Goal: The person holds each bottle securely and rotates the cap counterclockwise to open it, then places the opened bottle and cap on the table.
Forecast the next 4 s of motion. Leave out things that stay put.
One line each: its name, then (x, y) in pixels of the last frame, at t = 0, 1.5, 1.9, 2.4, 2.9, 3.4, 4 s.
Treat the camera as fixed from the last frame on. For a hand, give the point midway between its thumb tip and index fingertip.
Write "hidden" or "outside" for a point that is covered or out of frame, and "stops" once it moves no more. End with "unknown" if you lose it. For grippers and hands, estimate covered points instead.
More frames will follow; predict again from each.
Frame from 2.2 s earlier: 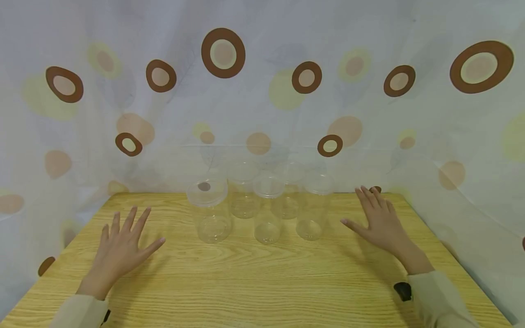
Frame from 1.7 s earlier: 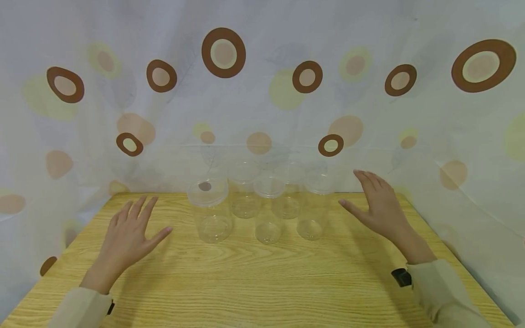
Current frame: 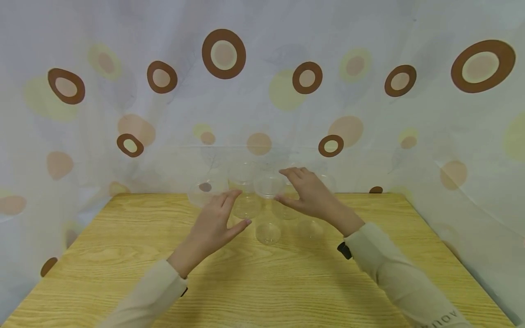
narrow clear plastic bottle: (269, 213) (269, 213) (267, 214) (264, 218) (261, 222) (259, 225) (260, 227)
left hand: (252, 204) (272, 206) (270, 204) (267, 207) (264, 210) (265, 213) (266, 216)
right hand: (282, 184) (277, 184) (276, 182) (275, 183) (271, 187) (269, 189) (268, 191)

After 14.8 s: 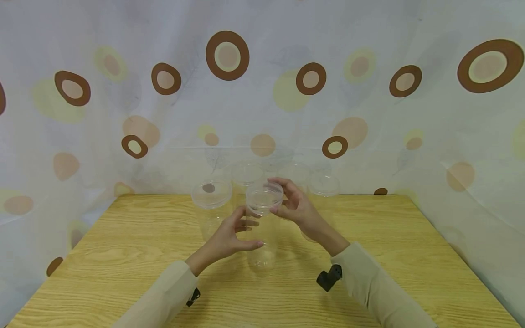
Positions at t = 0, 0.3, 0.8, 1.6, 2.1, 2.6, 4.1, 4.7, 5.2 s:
narrow clear plastic bottle: (262, 234) (261, 234) (249, 236) (210, 235) (181, 229) (159, 217) (154, 213) stops
small clear screw cap: (265, 195) (270, 190) (293, 188) (357, 182) (372, 192) (371, 204) (368, 233) stops
left hand: (266, 224) (264, 226) (252, 231) (213, 226) (184, 225) (166, 214) (160, 207) (157, 206) (146, 192)
right hand: (275, 192) (281, 188) (301, 186) (361, 179) (376, 188) (375, 199) (362, 230) (366, 218) (366, 195)

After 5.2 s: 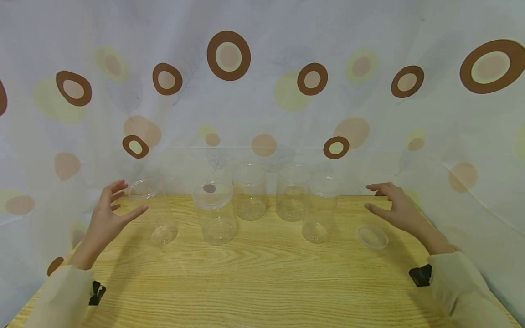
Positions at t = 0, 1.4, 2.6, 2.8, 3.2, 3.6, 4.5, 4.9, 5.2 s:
wide clear plastic bottle: (217, 216) (217, 216) (217, 216) (217, 216) (216, 215) (217, 216) (229, 224) (240, 226) (246, 228)
large clear screw cap: (212, 194) (212, 194) (212, 194) (212, 194) (212, 194) (212, 194) (227, 200) (239, 200) (245, 200)
left hand: (147, 192) (196, 201) (216, 211) (216, 211) (217, 210) (217, 211) (229, 215) (239, 215) (245, 214)
right hand: (367, 196) (282, 185) (243, 193) (240, 193) (235, 194) (234, 194) (243, 196) (252, 196) (258, 196)

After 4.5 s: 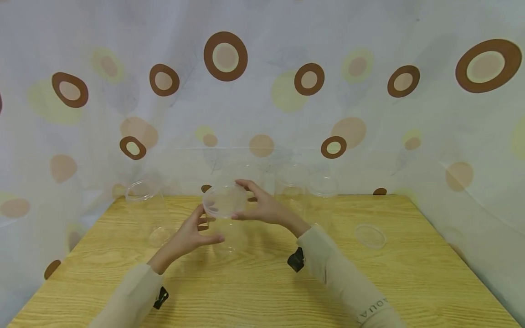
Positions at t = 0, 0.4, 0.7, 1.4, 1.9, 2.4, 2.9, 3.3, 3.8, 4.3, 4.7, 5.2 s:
wide clear plastic bottle: (227, 224) (238, 227) (244, 228) (248, 230) (249, 230) (250, 230) (251, 230) (250, 230) (250, 231) (251, 231) (251, 232) (252, 236)
large clear screw cap: (225, 200) (236, 200) (243, 200) (248, 200) (249, 201) (251, 200) (251, 199) (250, 199) (250, 200) (251, 200) (251, 201) (252, 204)
left hand: (227, 216) (237, 216) (243, 215) (250, 217) (250, 216) (250, 215) (254, 215) (253, 215) (252, 215) (252, 216) (254, 214) (255, 219)
right hand: (241, 196) (249, 196) (256, 196) (260, 197) (260, 199) (262, 198) (263, 194) (261, 195) (262, 197) stops

